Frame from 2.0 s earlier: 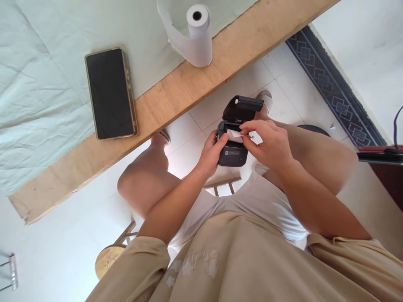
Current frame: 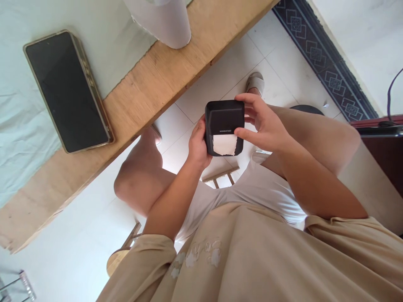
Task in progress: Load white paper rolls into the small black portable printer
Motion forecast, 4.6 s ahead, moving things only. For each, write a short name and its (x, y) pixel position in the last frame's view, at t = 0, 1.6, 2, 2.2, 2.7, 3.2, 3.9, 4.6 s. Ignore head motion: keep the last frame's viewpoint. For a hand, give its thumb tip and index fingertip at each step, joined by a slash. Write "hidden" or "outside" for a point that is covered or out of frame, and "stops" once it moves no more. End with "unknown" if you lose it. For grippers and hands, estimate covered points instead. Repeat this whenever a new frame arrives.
thin white paper roll with wide black core: (224, 144) (261, 105) (290, 20) outside outside stops
thick white paper roll with narrow core: (169, 22) (169, 22) (169, 22) (169, 22) (169, 22) (265, 47) (251, 114) (253, 116)
left hand: (204, 111)/(213, 116) (214, 116)/(215, 122) (211, 118)/(213, 125) (212, 118)/(213, 125) (214, 118)/(213, 124) (214, 116)/(216, 122) (209, 115)/(212, 122) (208, 114)/(212, 122)
right hand: (231, 131)/(231, 99) (257, 110)/(257, 100) (256, 55)/(279, 29) outside (176, 28)/outside (249, 84)/(263, 47) (247, 112)/(249, 101) (242, 118)/(245, 104)

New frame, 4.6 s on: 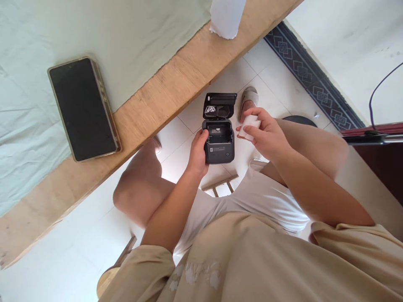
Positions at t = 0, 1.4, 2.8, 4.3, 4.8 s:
small black portable printer: (219, 137) (231, 139) (225, 137) (217, 142) (219, 141)
thin white paper roll with wide black core: (227, 16) (227, 16) (227, 16) (227, 16) (238, 72)
thick white paper roll with narrow core: (249, 127) (232, 150) (226, 140) (162, 59) (162, 54)
left hand: (208, 125)/(211, 131) (231, 148)/(221, 129) (219, 131)/(218, 128) (210, 130)/(209, 132) (211, 130)/(211, 131)
right hand: (239, 129)/(241, 116) (278, 106)/(269, 94) (235, 133)/(232, 133) (162, 77)/(140, 41) unknown

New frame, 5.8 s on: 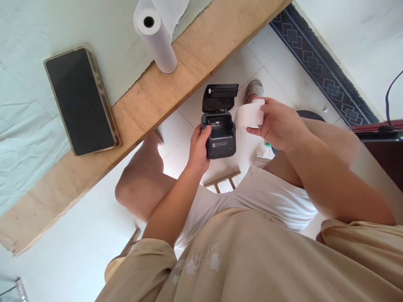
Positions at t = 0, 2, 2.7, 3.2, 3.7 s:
small black portable printer: (219, 131) (230, 139) (239, 131) (225, 139) (224, 141)
thin white paper roll with wide black core: (251, 114) (233, 155) (240, 148) (225, 160) (223, 160)
black smartphone in a clear case: (82, 101) (82, 101) (82, 101) (87, 94) (91, 110)
left hand: (212, 121)/(211, 126) (236, 151)/(221, 128) (177, 148)/(176, 140) (122, 99)/(96, 74) (86, 114)/(49, 86)
right hand: (250, 113)/(253, 101) (263, 92)/(254, 89) (243, 126)/(238, 115) (225, 137)/(225, 118) (224, 139)/(226, 121)

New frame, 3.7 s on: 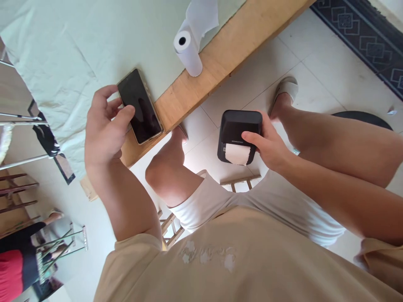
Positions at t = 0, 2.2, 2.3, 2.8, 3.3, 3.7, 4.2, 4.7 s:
thin white paper roll with wide black core: (237, 154) (247, 147) (246, 147) (243, 154) (247, 127) (253, 136) (312, 85) outside
left hand: (137, 108)/(119, 89) (223, 123)/(231, 126) (220, 125)/(229, 126) (223, 121)/(230, 129) (228, 117)/(235, 123) (236, 125)/(238, 127) (234, 123)/(237, 129) (232, 121)/(236, 129)

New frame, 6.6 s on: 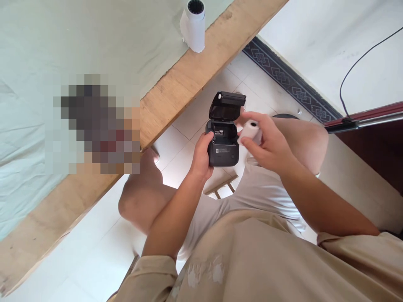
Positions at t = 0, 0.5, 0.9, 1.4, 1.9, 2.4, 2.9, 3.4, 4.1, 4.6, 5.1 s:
small black portable printer: (224, 139) (224, 141) (225, 138) (231, 142) (224, 145) (231, 147) (229, 145) (225, 146) (225, 143) (226, 142) (216, 137)
thin white paper roll with wide black core: (195, 26) (195, 26) (195, 26) (195, 26) (195, 26) (195, 26) (195, 26) (195, 26) (191, 30) (221, 76) (241, 107)
thick white paper roll with narrow core: (250, 133) (228, 132) (226, 144) (235, 160) (225, 162) (232, 161) (233, 145) (210, 119) (158, 60) stops
left hand: (214, 128)/(217, 135) (223, 135)/(218, 136) (227, 145)/(218, 134) (233, 150)/(224, 129) (212, 131)/(217, 135) (216, 126)/(224, 132) (225, 131)/(224, 138) (218, 130)/(219, 141) (217, 128)/(220, 137) (218, 128)/(220, 137) (204, 125)/(210, 133)
right hand: (238, 141)/(239, 117) (234, 133)/(231, 136) (229, 155)/(236, 156) (246, 127)/(242, 114) (224, 149)/(229, 128) (235, 149)/(240, 130) (234, 144)/(230, 139) unknown

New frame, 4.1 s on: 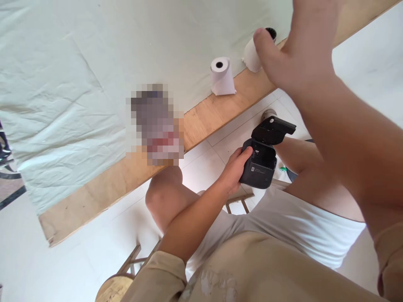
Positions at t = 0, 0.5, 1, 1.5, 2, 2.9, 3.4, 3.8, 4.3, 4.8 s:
small black portable printer: (259, 159) (260, 159) (251, 151) (256, 146) (253, 146) (260, 144) (260, 145) (255, 147) (249, 146) (259, 150)
thin white paper roll with wide black core: (257, 50) (273, 94) (284, 126) (255, 144) (252, 144) (264, 144) (259, 144) (253, 143) (250, 149) (258, 158)
left hand: (256, 143)/(254, 152) (255, 143)/(255, 151) (241, 137)/(245, 145) (250, 140)/(246, 143) (247, 140)/(242, 143) (253, 136)/(251, 141) (253, 138)/(251, 139) (246, 137)/(246, 140) (244, 143)/(240, 144) (262, 160)/(247, 143)

